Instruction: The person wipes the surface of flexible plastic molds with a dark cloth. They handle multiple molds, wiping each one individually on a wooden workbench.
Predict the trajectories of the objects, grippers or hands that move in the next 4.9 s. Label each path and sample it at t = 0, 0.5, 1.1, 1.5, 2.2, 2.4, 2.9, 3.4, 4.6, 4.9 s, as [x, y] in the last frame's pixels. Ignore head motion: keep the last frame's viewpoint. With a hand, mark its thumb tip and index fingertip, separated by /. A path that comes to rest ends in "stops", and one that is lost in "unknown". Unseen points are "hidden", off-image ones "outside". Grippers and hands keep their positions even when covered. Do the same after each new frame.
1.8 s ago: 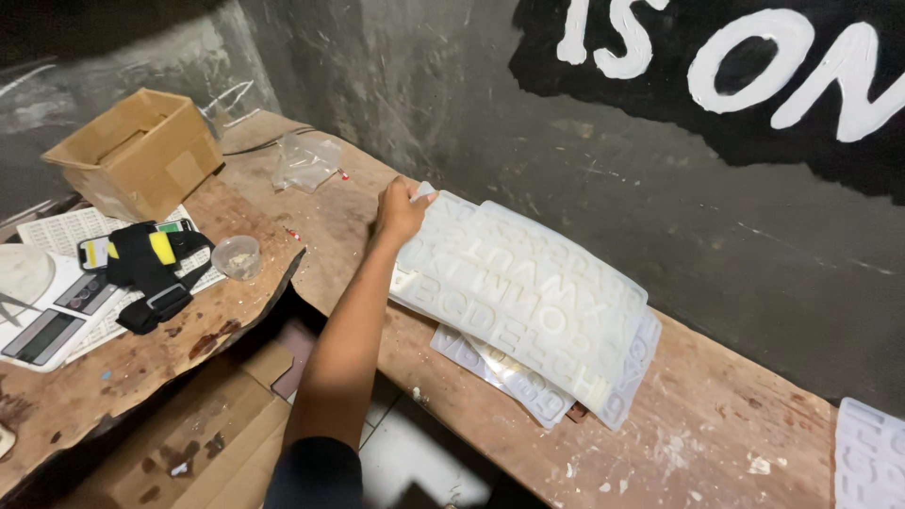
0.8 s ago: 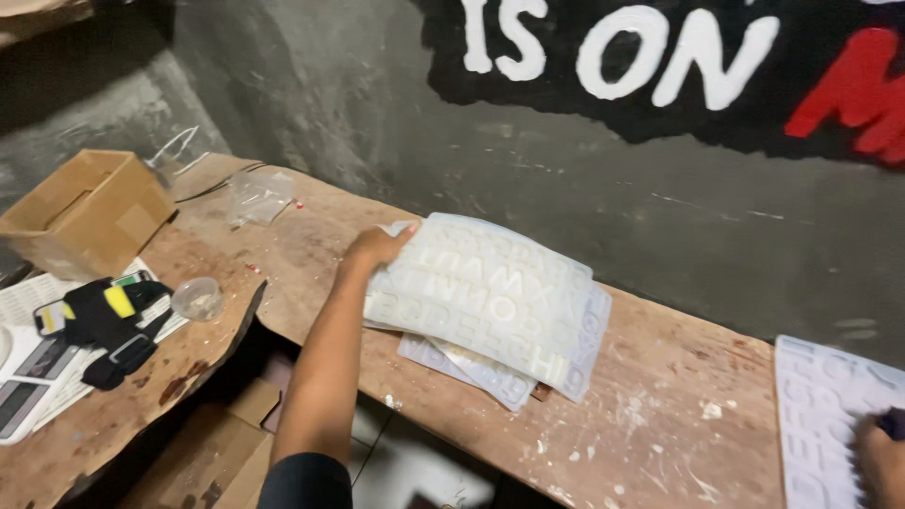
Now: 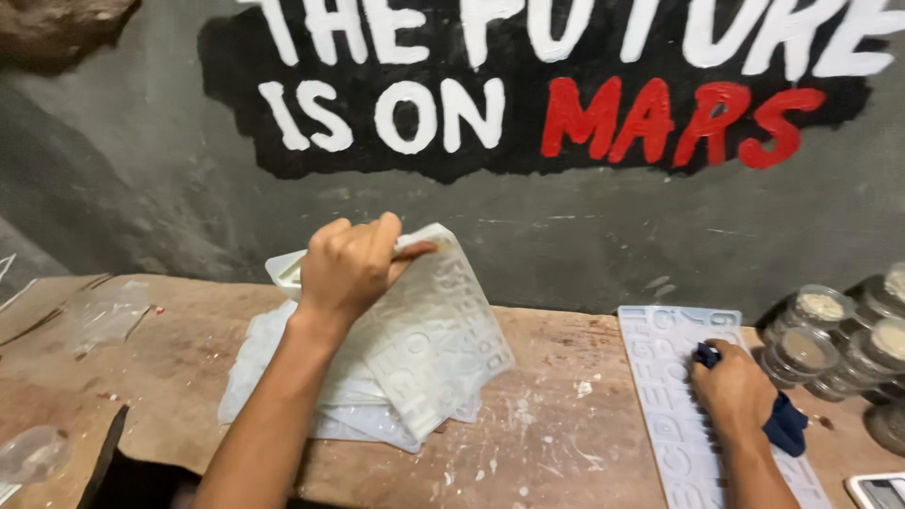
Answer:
translucent white alphabet mold: [417, 332] [488, 337] [578, 377] [576, 375] [570, 408] [575, 410] [562, 415] stops
dark navy cloth: [749, 396] [687, 363] [672, 424] [619, 383] [614, 371] [569, 343] [542, 332] [547, 337] [578, 328] [558, 361]
left hand: [438, 247]/[377, 256] [549, 297]/[499, 261] [651, 273]/[573, 173] [502, 275]/[525, 294] [524, 315]/[522, 300] [525, 315]/[526, 301] [517, 323]/[518, 303] [527, 334]/[517, 308] [539, 351]/[534, 330] [552, 368]/[547, 311]
right hand: [703, 363]/[707, 345] [659, 351]/[661, 327] [668, 322]/[661, 301] [619, 315]/[613, 324] [610, 329]/[613, 331] [584, 323]/[584, 310] [533, 347]/[531, 315] [538, 331]/[550, 305] [628, 303]/[612, 312] [558, 333]/[559, 327]

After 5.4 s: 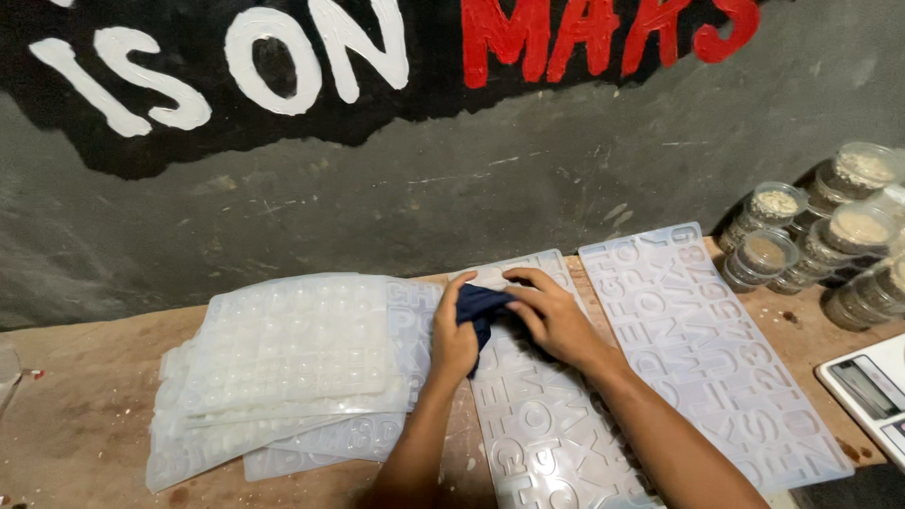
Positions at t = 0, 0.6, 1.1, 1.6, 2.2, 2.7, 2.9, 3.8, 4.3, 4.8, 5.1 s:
dark navy cloth: [479, 308] [512, 317] [486, 325] [481, 332] [500, 302] [510, 330] [507, 327] [497, 321] [515, 314] [516, 308] [516, 299]
left hand: [467, 309]/[475, 273] [501, 336]/[493, 312] [491, 314]/[496, 277] [475, 307]/[457, 281] [486, 317]/[479, 272] [495, 306]/[495, 305] [488, 301]/[489, 305] [477, 294]/[469, 294] [493, 295]/[493, 288] [499, 305]/[492, 284] [495, 311]/[453, 301]
right hand: [511, 301]/[499, 287] [543, 318]/[521, 292] [517, 315]/[497, 298] [476, 370]/[466, 291] [514, 321]/[498, 290] [509, 335]/[506, 334] [494, 348]/[485, 287] [489, 327]/[477, 293] [498, 314]/[486, 289] [507, 302]/[496, 296] [514, 299]/[507, 287]

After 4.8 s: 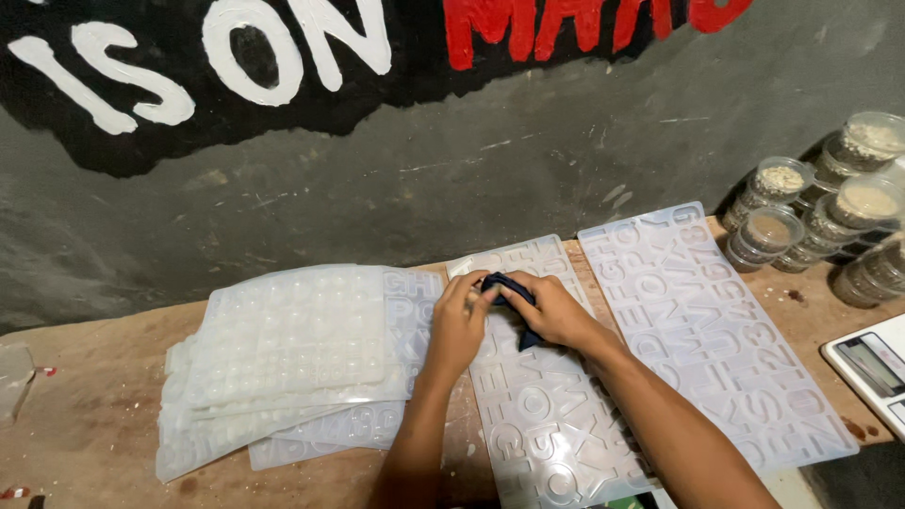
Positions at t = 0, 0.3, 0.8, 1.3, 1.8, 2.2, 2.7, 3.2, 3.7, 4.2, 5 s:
dark navy cloth: [512, 296] [512, 286] [520, 286] [529, 269] [500, 269] [494, 275] [483, 278] [480, 282] [486, 289] [504, 275] [498, 277]
left hand: [493, 292]/[487, 272] [492, 299]/[449, 290] [487, 276]/[469, 261] [472, 275]/[470, 255] [454, 272]/[458, 260] [453, 277]/[461, 265] [458, 269]/[470, 256] [449, 270]/[465, 264] [459, 264]/[470, 258] [453, 266]/[467, 262] [454, 262]/[471, 249]
right hand: [503, 289]/[492, 284] [509, 286]/[503, 274] [514, 280]/[506, 262] [518, 266]/[507, 233] [494, 261]/[489, 235] [490, 274]/[485, 248] [478, 278]/[473, 254] [478, 285]/[467, 256] [483, 292]/[465, 270] [498, 274]/[494, 251] [490, 280]/[488, 254]

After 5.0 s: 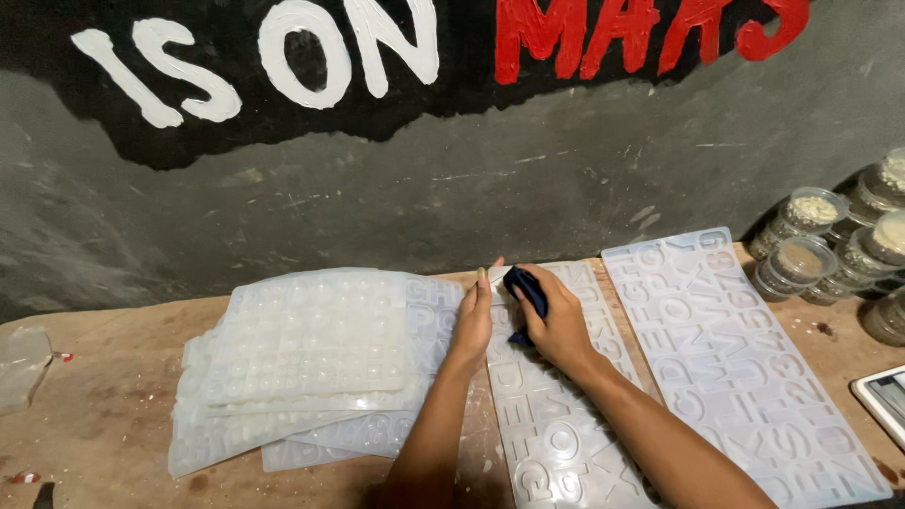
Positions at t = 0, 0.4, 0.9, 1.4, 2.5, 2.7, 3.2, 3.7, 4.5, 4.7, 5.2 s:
dark navy cloth: [527, 293] [520, 297] [534, 284] [516, 297] [519, 300] [517, 304] [513, 299] [554, 266] [517, 304] [516, 310] [506, 322]
left hand: [483, 274]/[498, 262] [493, 275]/[502, 264] [489, 281]/[506, 275] [483, 278]/[489, 279] [485, 284]/[498, 281] [482, 287]/[494, 284] [483, 280]/[499, 278] [477, 284]/[487, 279] [486, 274]/[511, 280] [480, 273]/[509, 282] [490, 277]/[515, 296]
right hand: [519, 294]/[519, 269] [512, 296]/[505, 270] [529, 289]/[527, 260] [510, 301]/[500, 273] [517, 306]/[507, 278] [520, 314]/[509, 287] [519, 312]/[504, 283] [557, 275]/[549, 235] [507, 308]/[501, 283] [508, 315]/[499, 287] [513, 334]/[496, 304]

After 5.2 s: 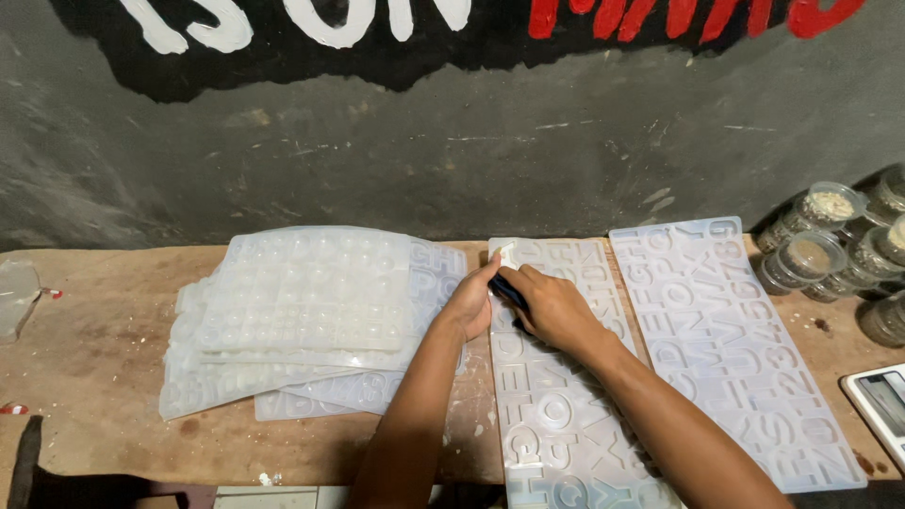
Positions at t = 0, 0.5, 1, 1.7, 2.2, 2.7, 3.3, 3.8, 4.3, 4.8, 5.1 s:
dark navy cloth: [509, 293] [517, 298] [521, 286] [529, 285] [525, 291] [536, 286] [520, 298] [529, 302] [530, 299] [537, 283] [528, 299]
left hand: [495, 247]/[519, 268] [497, 251]/[517, 260] [495, 246]/[519, 258] [493, 248]/[517, 260] [492, 247]/[516, 256] [490, 249]/[511, 257] [486, 252]/[503, 258] stops
right hand: [515, 306]/[500, 274] [507, 303]/[490, 284] [509, 291]/[503, 264] [524, 292]/[522, 266] [520, 295]/[513, 263] [524, 290]/[529, 270] [518, 307]/[508, 277] [522, 314]/[510, 290] [520, 309]/[511, 282] [529, 291]/[527, 258] [525, 309]/[513, 278]

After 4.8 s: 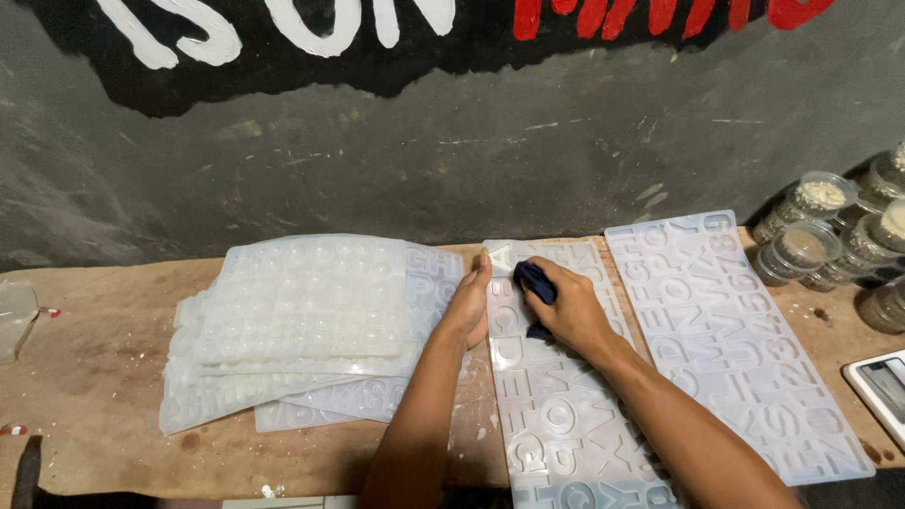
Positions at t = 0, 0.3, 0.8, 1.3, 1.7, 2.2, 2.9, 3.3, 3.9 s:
dark navy cloth: [534, 284] [525, 301] [535, 283] [520, 293] [521, 301] [509, 303] [519, 293] [530, 286] [530, 288]
left hand: [480, 258]/[496, 262] [482, 255]/[500, 260] [483, 256]/[502, 261] [486, 252]/[504, 260] [479, 254]/[497, 261] [472, 247]/[500, 261] [478, 253]/[499, 259] [486, 251]/[507, 255] [503, 256]/[525, 265]
right hand: [526, 292]/[523, 260] [523, 311]/[510, 280] [528, 293]/[524, 258] [516, 303]/[507, 272] [514, 309]/[505, 277] [507, 314]/[495, 283] [510, 298]/[499, 269] [526, 292]/[517, 265] [521, 294]/[510, 266]

